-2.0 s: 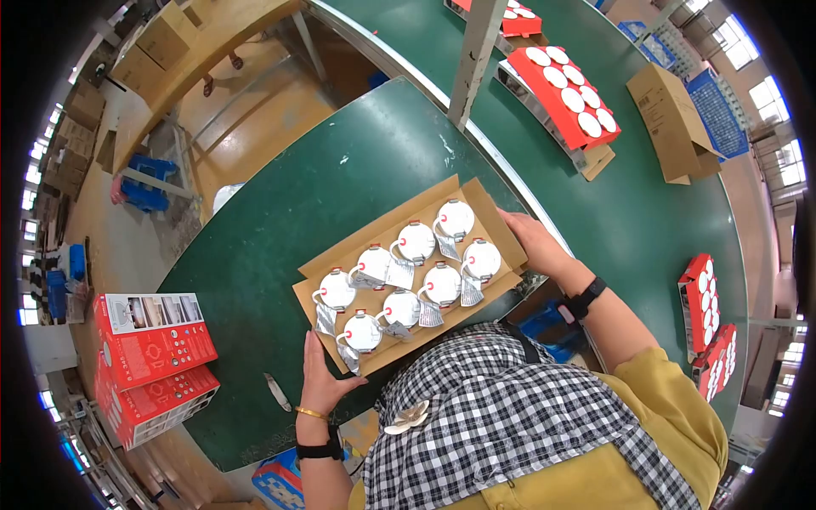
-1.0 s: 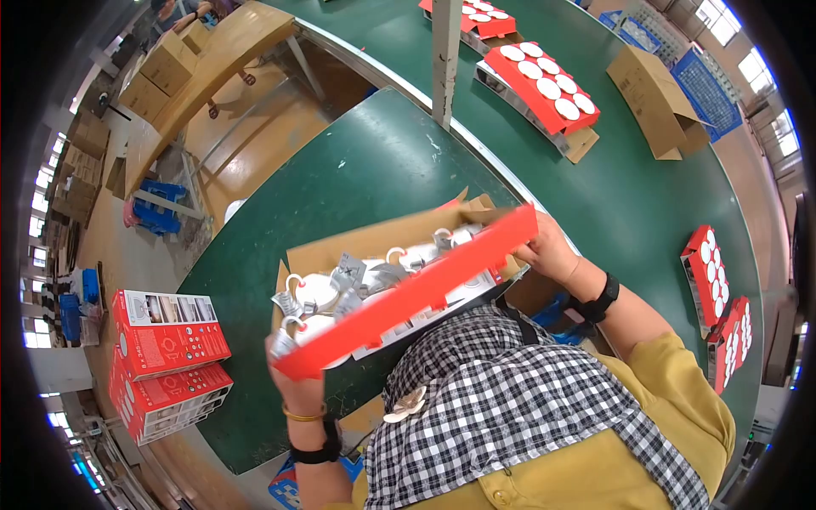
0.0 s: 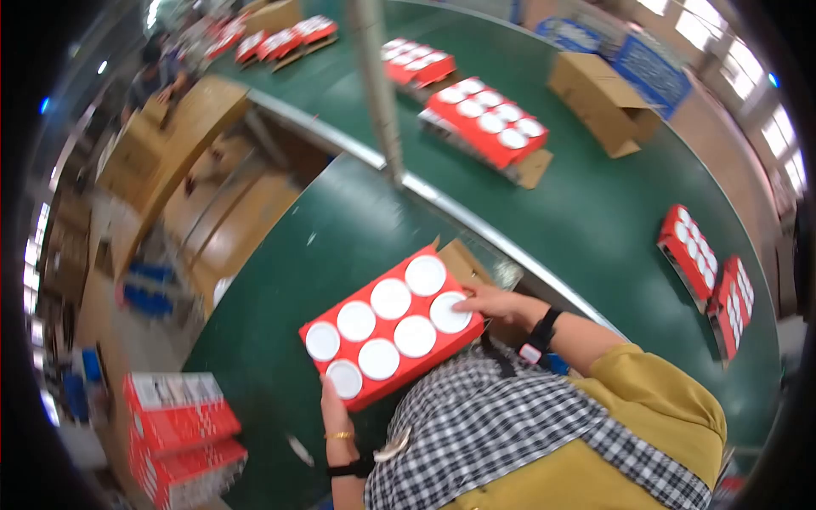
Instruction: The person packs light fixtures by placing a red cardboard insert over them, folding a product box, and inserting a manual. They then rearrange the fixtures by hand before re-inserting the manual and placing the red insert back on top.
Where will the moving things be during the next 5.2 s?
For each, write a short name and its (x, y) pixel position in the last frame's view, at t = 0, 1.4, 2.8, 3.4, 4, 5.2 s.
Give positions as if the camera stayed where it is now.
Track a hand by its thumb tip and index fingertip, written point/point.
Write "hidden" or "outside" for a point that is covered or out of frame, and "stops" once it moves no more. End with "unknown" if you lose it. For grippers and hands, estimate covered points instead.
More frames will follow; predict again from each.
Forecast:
red cardboard insert tray with eight light fixtures: (389, 325) (608, 172) stops
red Xanlite product box: (421, 344) (598, 212) stops
red Xanlite product box: (179, 411) (165, 416) (256, 389) (371, 361) (396, 358) (398, 360)
small silver utility knife: (300, 449) (300, 449) (382, 346) (434, 363) (439, 352) (426, 354)
left hand: (321, 374)/(339, 366) (214, 447)/(206, 444) (232, 432)/(202, 418) (380, 418)/(349, 405) (408, 414)/(385, 402) (408, 415)/(385, 403)
right hand: (453, 309)/(447, 292) (418, 285)/(411, 283) (374, 383)/(370, 360) (433, 402)/(421, 372) (455, 371)/(453, 379) (434, 377)/(441, 380)

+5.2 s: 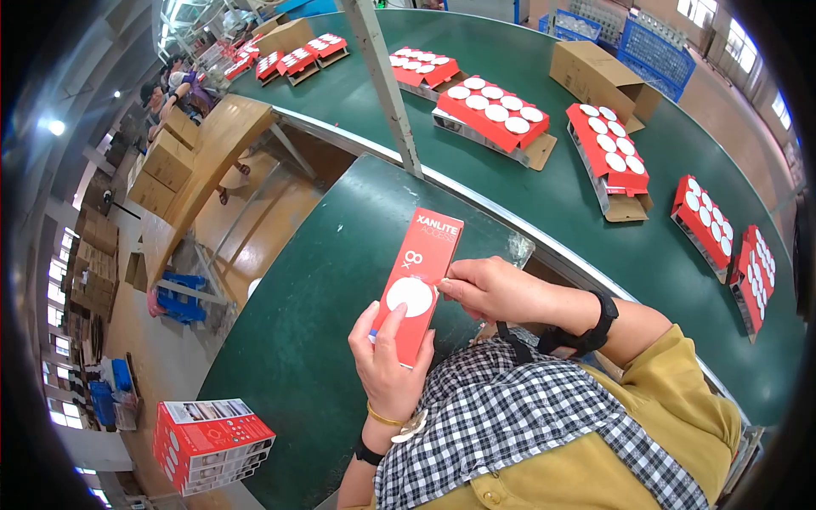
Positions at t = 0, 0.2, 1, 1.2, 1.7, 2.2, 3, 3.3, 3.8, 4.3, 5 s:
red Xanlite product box: (416, 287) (414, 283) (363, 260) (363, 254) (365, 249) (364, 246) (446, 292) stops
small silver utility knife: (441, 287) (431, 292) hidden hidden hidden hidden hidden hidden hidden (556, 254) hidden
left hand: (425, 336)/(401, 308) (418, 334)/(393, 304) (340, 278)/(337, 256) (356, 265)/(350, 243) (361, 247)/(343, 236) (360, 250)/(349, 241) (421, 324)/(403, 299) (430, 335)/(411, 307) stops
right hand: (443, 284)/(452, 297) (436, 299)/(444, 308) (397, 241)/(376, 214) (396, 234)/(377, 202) (399, 234)/(377, 198) (395, 228)/(380, 196) (525, 279)/(514, 280) (532, 300)/(526, 288) (534, 300)/(524, 290) (556, 264)/(554, 252) (525, 271)/(526, 273)

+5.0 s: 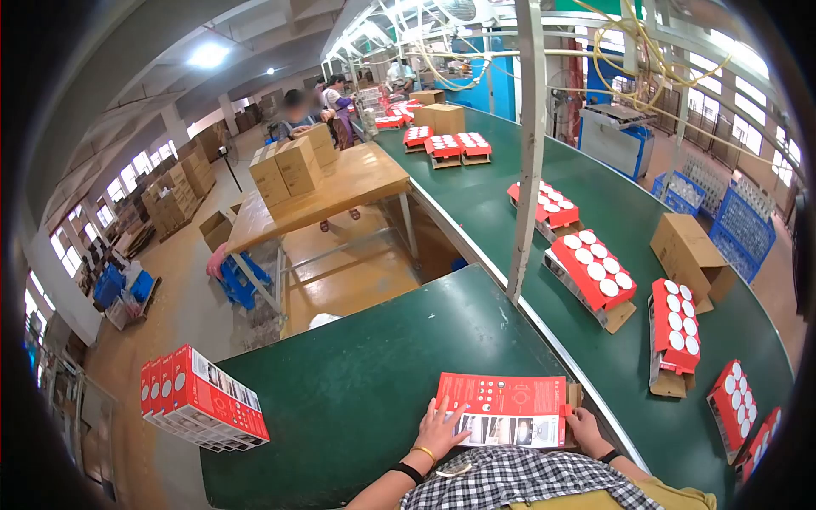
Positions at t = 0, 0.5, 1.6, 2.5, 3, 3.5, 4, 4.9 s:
red Xanlite product box: (502, 409) (498, 411) (493, 406) (487, 409) (484, 408) (487, 410) (490, 410) (482, 405)
left hand: (470, 433)/(464, 405) (469, 434)/(464, 407) (465, 433)/(457, 406) (455, 429)/(454, 405) (451, 428)/(450, 404) (445, 427)/(449, 403) stops
right hand: (568, 413)/(568, 415) (565, 417)/(576, 411) (565, 427)/(564, 430) (559, 405)/(558, 409) (549, 404)/(553, 394) (555, 389)/(559, 380) (567, 408)/(562, 412) (579, 415)/(582, 414)

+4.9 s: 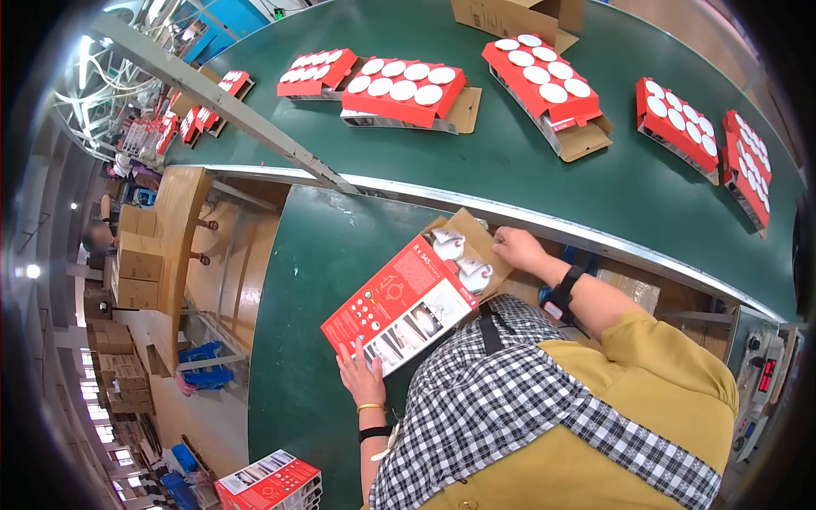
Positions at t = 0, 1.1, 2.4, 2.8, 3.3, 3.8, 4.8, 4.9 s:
red Xanlite product box: (399, 306) (377, 333) (404, 323) (404, 320) (459, 331) stops
red cardboard insert tray with eight light fixtures: (459, 259) (478, 244) (528, 211) (513, 184) (384, 309) (378, 329) (378, 316) (382, 311)
white paper manual: hidden (451, 267) (395, 304) (387, 306) hidden hidden hidden hidden
left hand: (377, 362)/(357, 341) (365, 377)/(343, 360) (393, 351)/(390, 327) (397, 343)/(376, 325) (346, 379)/(340, 362) (350, 382)/(332, 371) (362, 361)/(358, 360) (367, 358)/(363, 356)
right hand: (493, 248)/(498, 242) (500, 219)/(497, 217) (592, 173)/(583, 170) (593, 150)/(582, 154) (430, 237)/(429, 241) (389, 300)/(381, 293) (392, 351)/(384, 348) (394, 346)/(388, 343)

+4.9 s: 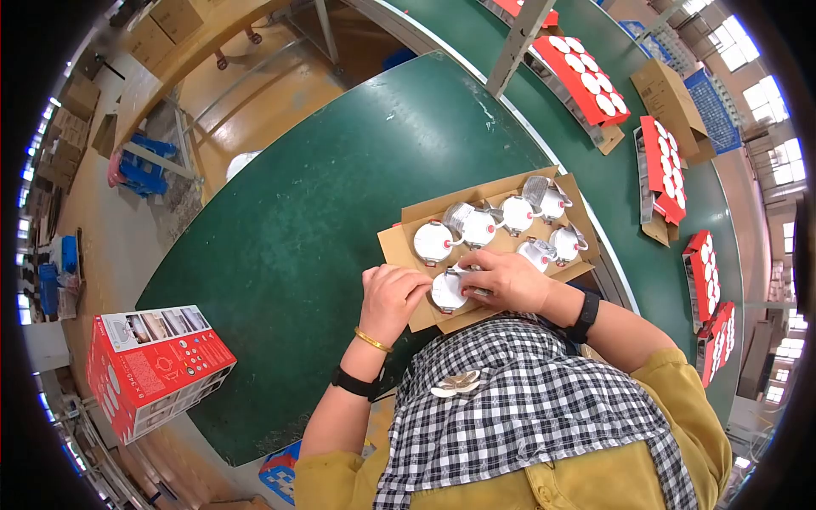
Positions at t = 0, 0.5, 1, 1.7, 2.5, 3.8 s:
red cardboard insert tray with eight light fixtures: (490, 251) (521, 239) (530, 234) (533, 237) (538, 235) (551, 231)
left hand: (427, 288)/(426, 285) (468, 277)/(468, 272) (512, 263)/(512, 259) (513, 266)/(513, 262) (500, 221)/(503, 214) (518, 215)/(518, 209)
right hand: (473, 295)/(469, 288) (548, 258)/(544, 246) (536, 275)/(533, 259) (539, 281)/(534, 266) (533, 251)/(521, 234) (564, 246)/(554, 227)

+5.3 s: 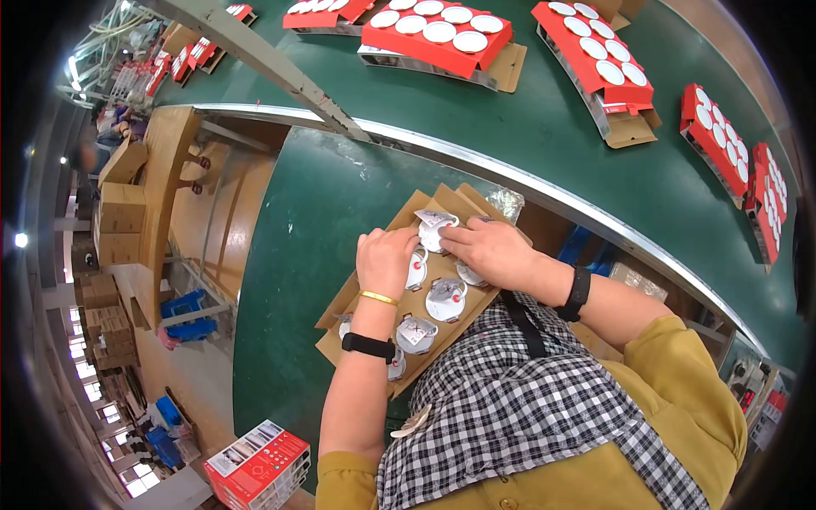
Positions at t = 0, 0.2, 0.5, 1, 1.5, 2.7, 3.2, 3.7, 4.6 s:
left hand: (417, 241)/(414, 237) (424, 236)/(421, 234) (424, 235)/(422, 233) (427, 237)/(426, 232) (468, 269)/(465, 264) (451, 266)/(449, 258) (432, 305)/(430, 300) (432, 305)/(430, 298) (397, 323)/(397, 308)
right hand: (468, 258)/(450, 244) (472, 255)/(454, 241) (471, 255)/(453, 240) (496, 246)/(478, 236) (506, 270)/(492, 255) (507, 267)/(490, 255) (483, 325)/(466, 313) (480, 324)/(469, 313) (489, 316)/(471, 308)

